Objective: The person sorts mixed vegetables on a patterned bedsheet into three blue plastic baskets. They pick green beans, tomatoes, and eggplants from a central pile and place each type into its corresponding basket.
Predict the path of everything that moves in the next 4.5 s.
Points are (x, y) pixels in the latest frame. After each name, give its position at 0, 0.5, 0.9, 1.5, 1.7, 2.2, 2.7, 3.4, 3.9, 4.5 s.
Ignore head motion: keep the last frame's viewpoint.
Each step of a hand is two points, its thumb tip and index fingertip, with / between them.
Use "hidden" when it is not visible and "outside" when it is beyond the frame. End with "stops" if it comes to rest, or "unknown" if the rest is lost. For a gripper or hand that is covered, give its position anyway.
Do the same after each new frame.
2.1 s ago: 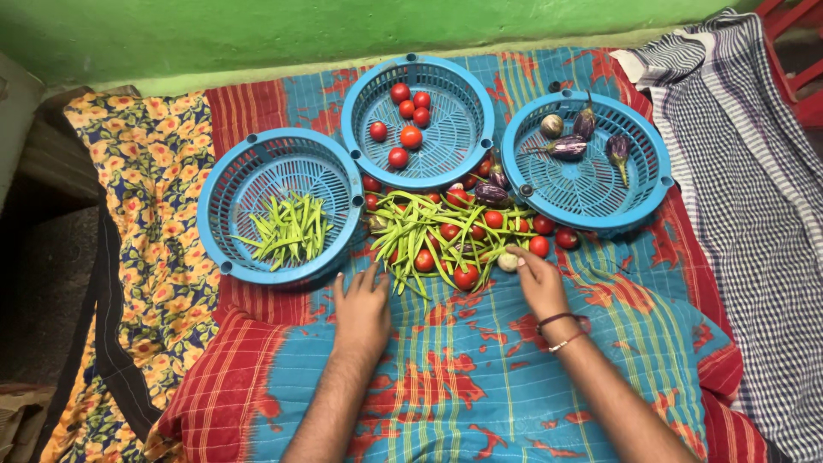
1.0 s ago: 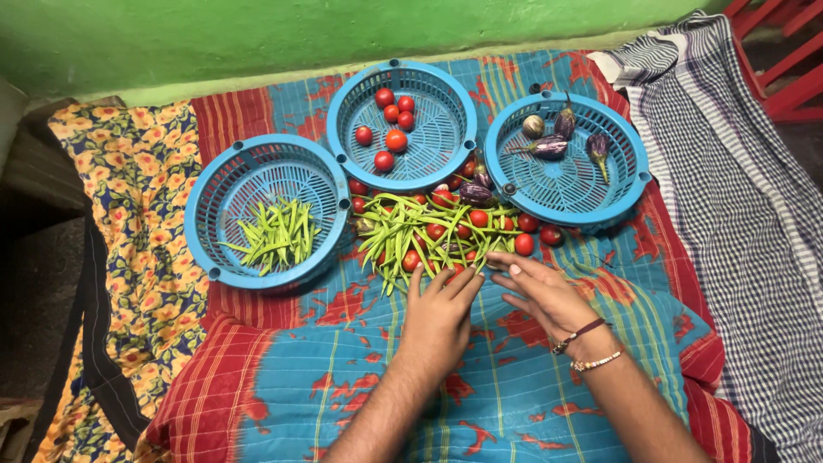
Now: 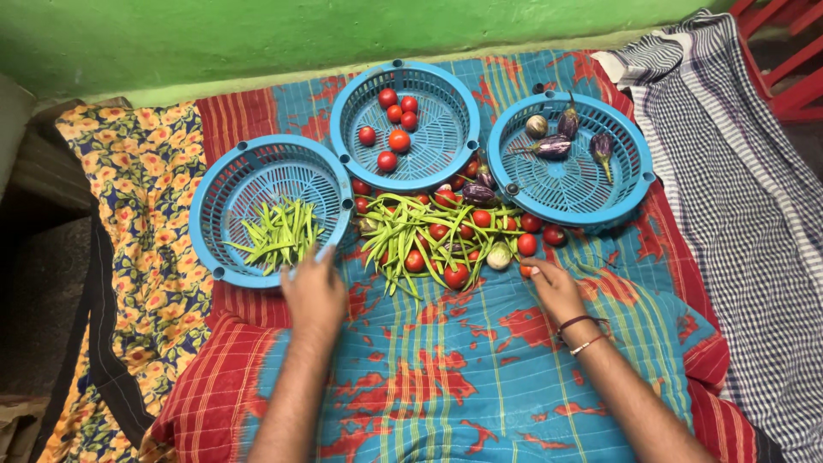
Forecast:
green bean: hidden hidden hidden hidden hidden (473, 288) (489, 267) (489, 263) hidden hidden
left hand: (330, 272)/(333, 249) (374, 313)/(377, 289) (377, 321)/(381, 295) (392, 310)/(395, 286) (433, 309)/(440, 275) (459, 302)/(469, 262) (465, 328)/(489, 276) (465, 319)/(487, 271) (392, 289)/(396, 258) (351, 282)/(344, 247)
right hand: (532, 268)/(524, 261) (487, 298)/(483, 289) (479, 302)/(472, 287) (490, 290)/(480, 283) (491, 289)/(481, 281) (485, 286)/(474, 274) (505, 265)/(488, 250) (518, 258)/(500, 246) (533, 262)/(524, 251) (513, 282)/(505, 274)

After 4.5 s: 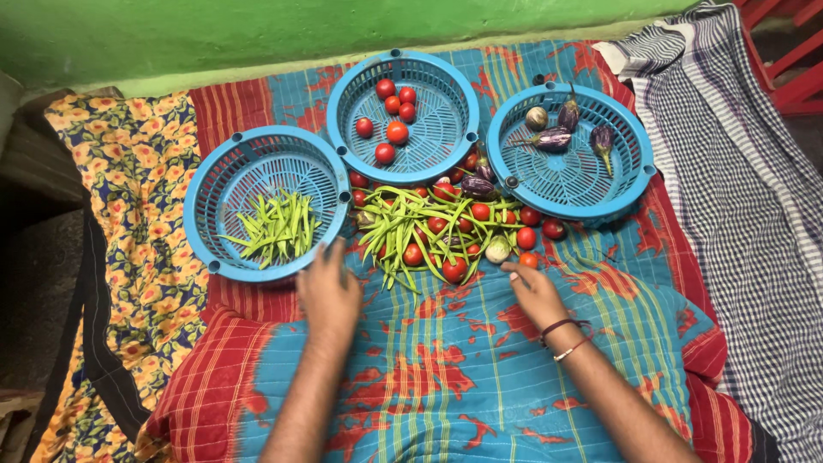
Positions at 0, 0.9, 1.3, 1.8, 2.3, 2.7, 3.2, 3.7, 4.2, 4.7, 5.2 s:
green bean: hidden hidden hidden (449, 284) (476, 264) (480, 258) (487, 254) hidden hidden hidden hidden
left hand: (347, 275)/(340, 240) (379, 311)/(384, 269) (386, 308)/(391, 268) (444, 298)/(442, 259) (454, 304)/(467, 259) (470, 303)/(484, 259) (466, 312)/(486, 264) (378, 278)/(379, 246) (359, 279)/(354, 246) (378, 301)/(388, 267) (383, 303)/(394, 269)
right hand: (510, 275)/(502, 267) (463, 281)/(450, 265) (461, 280)/(448, 275) (463, 284)/(448, 275) (487, 261)/(471, 244) (515, 251)/(491, 241) (513, 248)/(493, 233) (531, 265)/(525, 256) (508, 275)/(499, 267) (466, 259)/(458, 251) (468, 261)/(452, 246)

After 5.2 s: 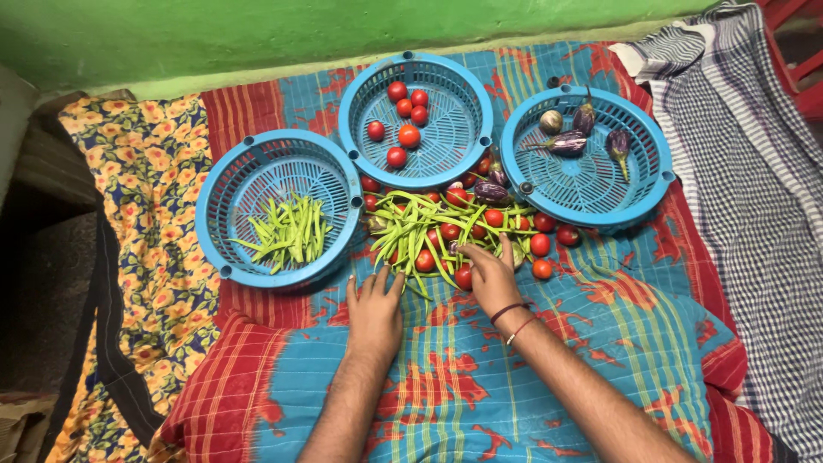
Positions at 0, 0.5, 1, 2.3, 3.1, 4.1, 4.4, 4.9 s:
green bean: hidden hidden hidden (488, 262) (300, 200) hidden hidden hidden
left hand: (389, 306)/(400, 272) (444, 292)/(451, 251) (450, 291)/(461, 253) (468, 314)/(486, 272) (325, 259)/(311, 223) (380, 314)/(387, 274) (390, 308)/(396, 272) (455, 297)/(469, 261)
right hand: (475, 265)/(459, 249) (480, 277)/(464, 259) (494, 288)/(476, 271) (531, 252)/(515, 237) (553, 266)/(541, 257) (464, 272)/(452, 263) (470, 279)/(458, 268) (484, 288)/(471, 275)

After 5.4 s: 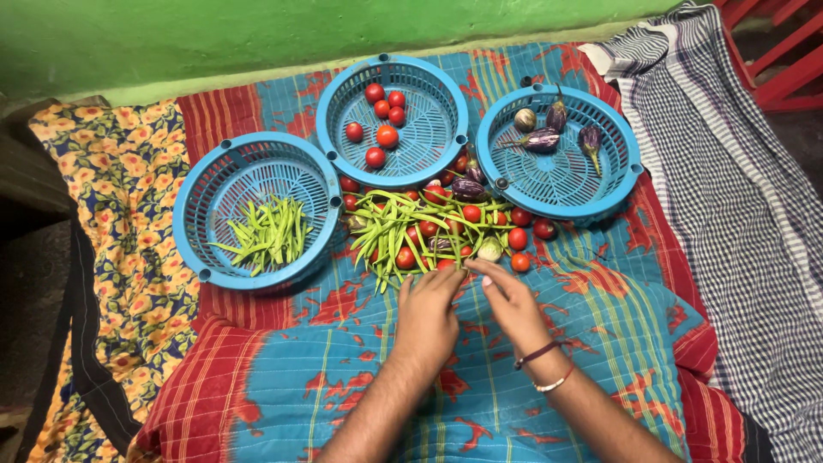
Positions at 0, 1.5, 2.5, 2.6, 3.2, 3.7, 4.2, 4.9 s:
small orange-red tomato: (519, 261) (519, 261) (519, 261) (519, 261) (521, 263) (494, 274) (452, 275) (472, 277)
left hand: (445, 304)/(461, 269) (359, 281)/(365, 251) (368, 313)/(375, 288) (371, 317)/(379, 290) (373, 319)/(382, 291) (406, 304)/(408, 277) (461, 291)/(438, 252) (437, 284)/(437, 256)
right hand: (483, 279)/(468, 264) (524, 267)/(517, 257) (497, 298)/(489, 286) (494, 297)/(487, 286) (523, 279)/(510, 275) (497, 275)/(483, 266) (484, 271)/(455, 259) (477, 268)/(465, 264)

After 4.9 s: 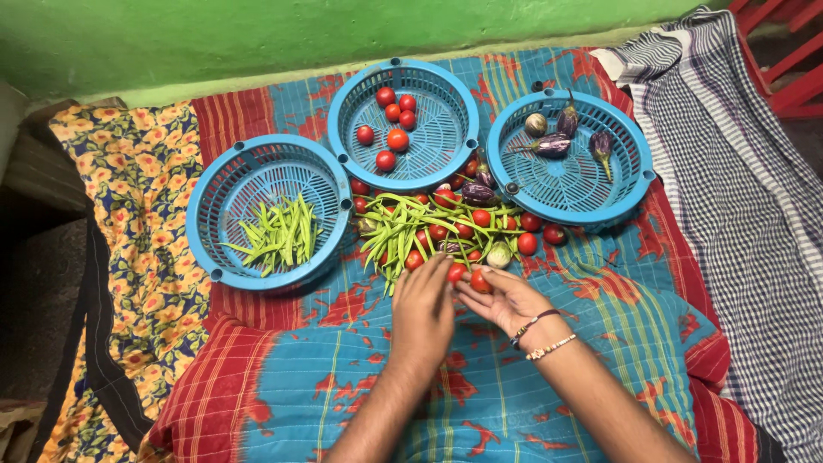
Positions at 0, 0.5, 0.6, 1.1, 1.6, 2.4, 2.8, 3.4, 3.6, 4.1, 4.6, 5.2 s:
small orange-red tomato: (481, 280) (433, 160) (418, 145) (377, 139) stops
large red tomato: (457, 273) (457, 273) (457, 273) (457, 273) (455, 271) (458, 276) (487, 275) (479, 270) (471, 270) (484, 275) (493, 261) (416, 148)
left hand: (446, 287)/(446, 259) (438, 313)/(443, 289) (438, 312)/(443, 288) (451, 315)/(463, 282) (462, 331)/(465, 272) (458, 314)/(471, 276) (483, 322)/(499, 282) (491, 284)/(454, 237) (484, 285)/(440, 239) (491, 294)/(477, 242) (442, 281)/(438, 248) (409, 294)/(409, 268)
right hand: (486, 272)/(474, 267) (515, 181)/(489, 184) (512, 200)/(491, 203) (506, 267)/(501, 262) (506, 281)/(502, 271) (506, 284)/(503, 275) (502, 260)/(484, 256) (495, 254)/(470, 243) (498, 253)/(472, 243) (497, 257)/(478, 255) (503, 243)/(494, 243) (518, 212)/(503, 213)

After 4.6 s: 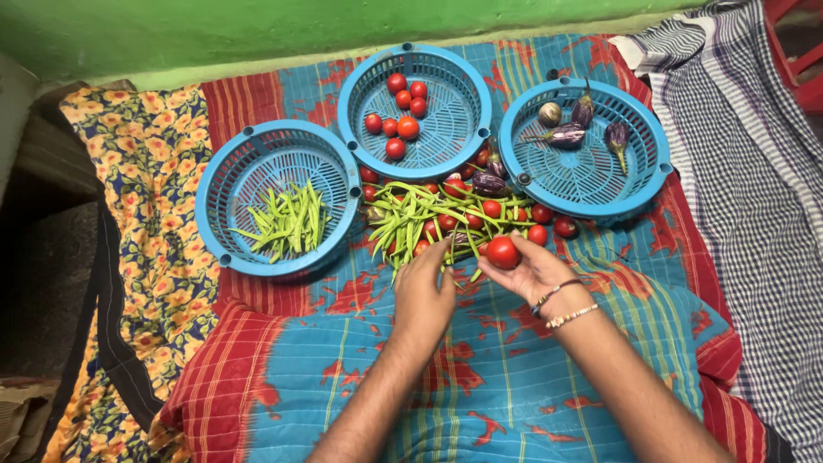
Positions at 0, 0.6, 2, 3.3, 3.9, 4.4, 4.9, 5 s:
large red tomato: (503, 252) (428, 135) (417, 137) stops
medium red tomato: (423, 248) (423, 248) (421, 260) (480, 267) (485, 261) (474, 263) (488, 271) (491, 269)
left hand: (450, 270)/(447, 237) (417, 283)/(417, 257) (429, 307)/(433, 275) (481, 302)/(494, 276) (488, 290)/(469, 244) (480, 280)/(457, 229) (475, 288)/(478, 239) (466, 277)/(468, 236)
right hand: (513, 234)/(504, 235) (529, 203)/(514, 204) (513, 276)/(510, 265) (499, 253)/(479, 244) stops

